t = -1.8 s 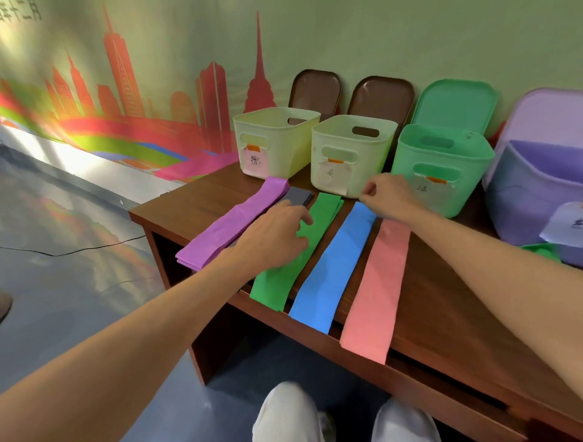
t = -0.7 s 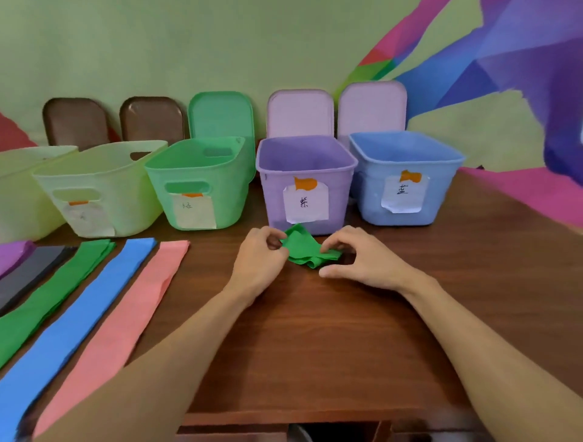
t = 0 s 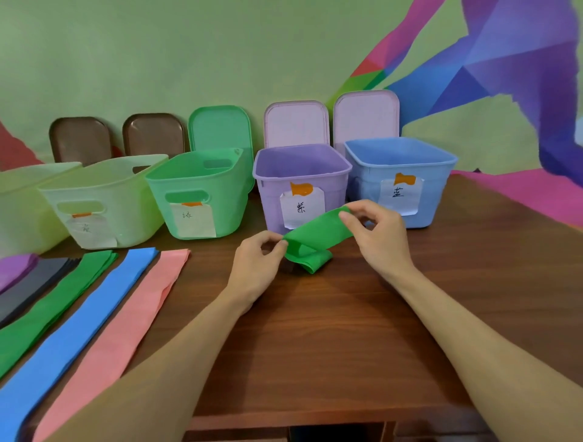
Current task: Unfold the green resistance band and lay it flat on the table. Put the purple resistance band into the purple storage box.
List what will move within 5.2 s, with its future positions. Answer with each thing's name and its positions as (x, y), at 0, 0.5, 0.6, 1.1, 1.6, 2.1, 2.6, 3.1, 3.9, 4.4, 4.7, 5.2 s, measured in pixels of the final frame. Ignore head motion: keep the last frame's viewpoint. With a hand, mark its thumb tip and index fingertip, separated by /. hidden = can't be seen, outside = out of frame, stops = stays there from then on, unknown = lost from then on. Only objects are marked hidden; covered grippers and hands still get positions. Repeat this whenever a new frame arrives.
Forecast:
green resistance band: (314, 239) (300, 229) (295, 233) (264, 217) (153, 246) (46, 286) (34, 322) (44, 335) (28, 333) stops
left hand: (285, 239)/(291, 242) (286, 225)/(296, 232) (294, 237)/(297, 240) (252, 278)/(253, 266) (105, 281)/(88, 309) outside outside outside outside outside outside (64, 262)/(72, 247)
right hand: (342, 212)/(339, 210) (332, 165)/(332, 160) (322, 160)/(322, 153) (295, 111)/(292, 109) (250, 115)/(250, 118) (134, 186)/(142, 191) (84, 232)/(92, 230) (93, 251)/(106, 249) (79, 268)/(84, 270) (66, 336)/(79, 322) (63, 290)/(68, 273) (120, 241)/(119, 237)

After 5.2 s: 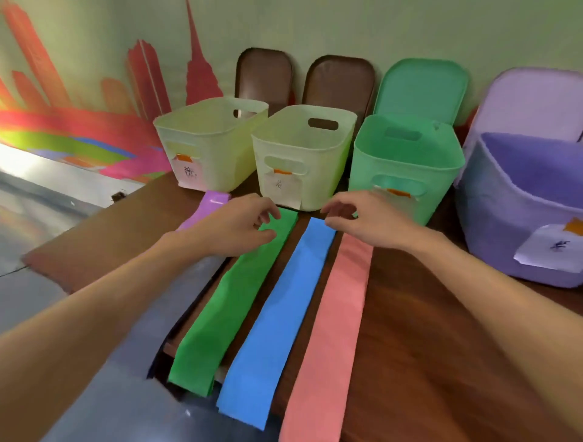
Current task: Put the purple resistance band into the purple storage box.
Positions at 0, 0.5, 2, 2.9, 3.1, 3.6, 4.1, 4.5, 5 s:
purple resistance band: (206, 210) (206, 210) (206, 210) (151, 207) (146, 206) (97, 158) (81, 54) outside outside
purple resistance band: hidden hidden hidden (212, 244) (208, 251) (179, 233) (164, 152) outside outside
left hand: (276, 228)/(279, 211) (128, 147)/(148, 145) (205, 194)/(210, 194) (164, 168)/(179, 168) (156, 164)/(166, 165) (135, 105)/(138, 105) outside outside outside
right hand: (323, 220)/(319, 212) (274, 173)/(280, 180) (244, 198)/(243, 198) (217, 194)/(224, 192) (219, 195)/(220, 194) (199, 155)/(199, 154) (163, 57)/(153, 50) outside outside

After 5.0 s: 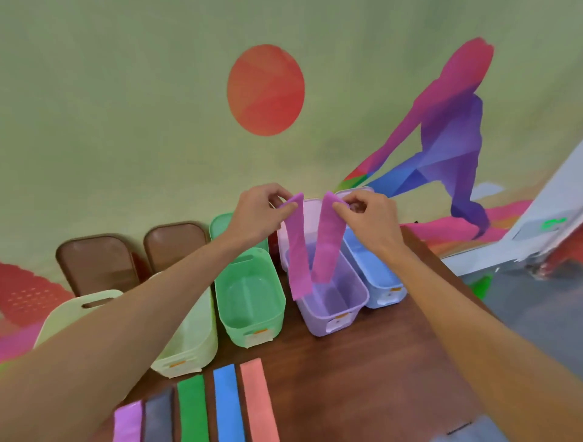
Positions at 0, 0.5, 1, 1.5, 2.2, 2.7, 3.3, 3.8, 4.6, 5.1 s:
purple resistance band: (297, 248) (317, 268) (321, 305) stops
purple resistance band: (328, 239) (340, 276) (333, 306) stops
purple resistance band: (128, 424) (128, 424) (128, 424) (128, 424) (128, 424) (27, 435) outside outside outside outside
purple resistance band: hidden hidden hidden hidden hidden hidden hidden (136, 421) outside (170, 348)
left hand: (294, 203)/(293, 203) (316, 237)/(312, 236) (273, 299)/(279, 297) (97, 410)/(105, 411) (116, 427)/(117, 410) (119, 422)/(118, 416) (108, 433)/(101, 431) (101, 435)/(96, 433) outside (54, 348)/(54, 350)
right hand: (337, 204)/(339, 206) (347, 249)/(348, 251) (329, 298)/(324, 297) (200, 384)/(202, 373) (161, 405)/(161, 401) (163, 404)/(159, 402) (136, 404)/(132, 402) (127, 412)/(123, 422) outside (125, 325)/(131, 328)

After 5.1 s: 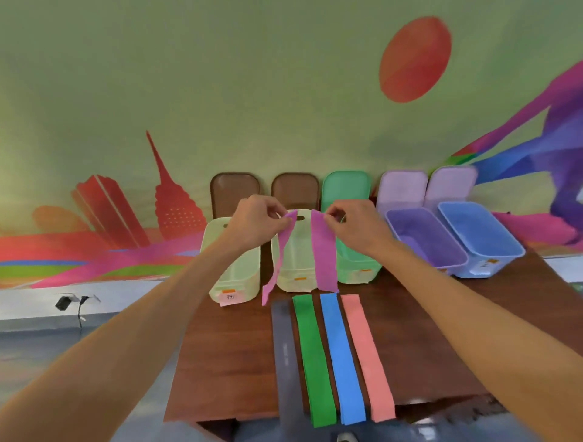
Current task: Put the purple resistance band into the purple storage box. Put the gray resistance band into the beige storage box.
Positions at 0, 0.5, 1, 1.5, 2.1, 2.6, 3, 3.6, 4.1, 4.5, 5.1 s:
purple resistance band: (279, 257) (407, 196) (425, 215) (411, 251) (410, 242) stops
purple resistance band: (323, 252) (424, 206) (430, 233) (422, 262) (430, 258) stops
gray resistance band: (286, 360) (286, 360) (286, 360) (286, 360) (286, 360) (286, 360) (286, 360) (285, 365) (284, 362) (278, 357) (270, 355)
gray resistance band: hidden hidden hidden hidden hidden hidden hidden hidden (284, 322) (286, 345) (287, 349)
left hand: (290, 218)/(287, 221) (424, 157)/(419, 158) (443, 176)/(438, 177) (415, 230)/(411, 231) (333, 280)/(336, 280) (262, 323)/(266, 322) (282, 320)/(279, 307) (277, 310)/(277, 303) (266, 313)/(267, 308) (260, 307)/(260, 307) (251, 299)/(249, 302)
right hand: (327, 215)/(326, 220) (458, 152)/(454, 162) (458, 203)/(455, 209) (447, 239)/(443, 243) (369, 277)/(371, 284) (308, 301)/(307, 307) (312, 306)/(309, 309) (314, 316)/(311, 316) (291, 307)/(286, 302) (285, 314)/(281, 300) (277, 302)/(277, 303)

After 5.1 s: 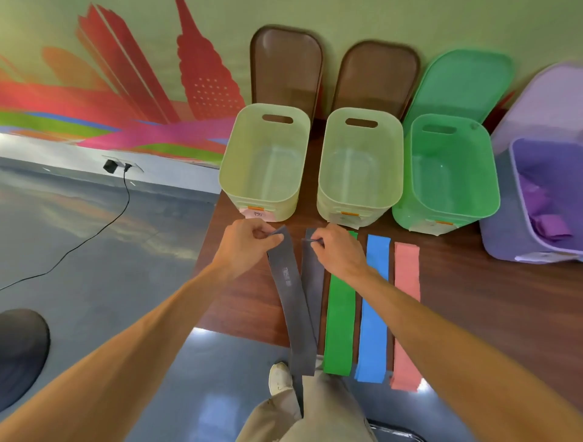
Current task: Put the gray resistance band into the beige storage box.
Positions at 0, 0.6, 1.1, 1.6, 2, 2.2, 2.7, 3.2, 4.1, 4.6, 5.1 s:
gray resistance band: (292, 299) (294, 320) (341, 219) (377, 120) (360, 143) (346, 173) (344, 195) stops
gray resistance band: (313, 287) (324, 309) (375, 239) (420, 131) (404, 158) (385, 181) (366, 201) stops
gray resistance band: hidden hidden (311, 297) (311, 297) (311, 297) (311, 297) (311, 297) (311, 297) (309, 298) (307, 300) (284, 304)
gray resistance band: hidden hidden hidden hidden hidden hidden hidden hidden hidden (313, 261) (308, 288)
left hand: (280, 234)/(277, 237) (299, 270)/(288, 269) (371, 185)/(353, 185) outside (404, 79)/(391, 80) (378, 124)/(366, 125) (316, 224)/(319, 222) (311, 237)/(308, 227) (311, 244)/(312, 240) (290, 246)/(290, 249) (271, 239)/(268, 243)
right hand: (314, 238)/(313, 238) (321, 300)/(326, 285) (388, 217)/(395, 219) outside/(512, 6) (433, 107)/(431, 110) (416, 142)/(411, 146) (380, 219)/(375, 227) (369, 248)/(364, 253) (360, 251)/(355, 253) (320, 251)/(314, 228) (316, 236)/(316, 232)

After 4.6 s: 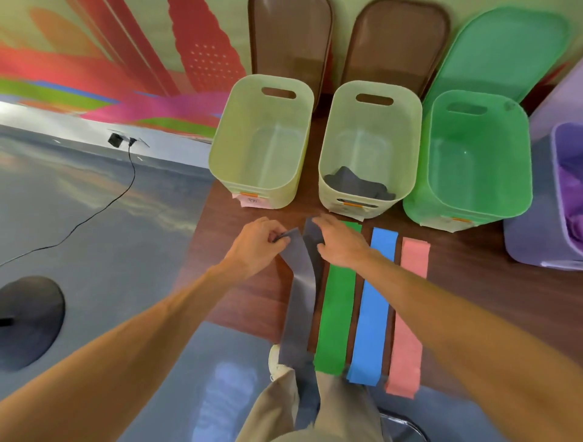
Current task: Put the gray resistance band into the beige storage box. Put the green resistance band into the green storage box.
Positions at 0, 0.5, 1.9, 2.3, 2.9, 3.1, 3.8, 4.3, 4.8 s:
gray resistance band: (301, 296) (273, 301) (367, 68) (364, 128) (345, 164) stops
gray resistance band: (314, 251) (307, 279) (430, 75) (402, 136) (369, 177) stops
left hand: (285, 238)/(284, 240) (260, 232)/(257, 236) outside (393, 31)/(387, 36) (357, 142)/(358, 142) (333, 155)/(337, 159) (317, 261)/(322, 257) (344, 230)/(346, 215) (343, 234)/(346, 231)
right hand: (319, 244)/(315, 218) (315, 227)/(315, 223) outside (454, 35)/(465, 36) (407, 161)/(400, 155) (401, 193)/(395, 187) (372, 266)/(370, 261) (383, 263)/(379, 256) (384, 261)/(378, 255)

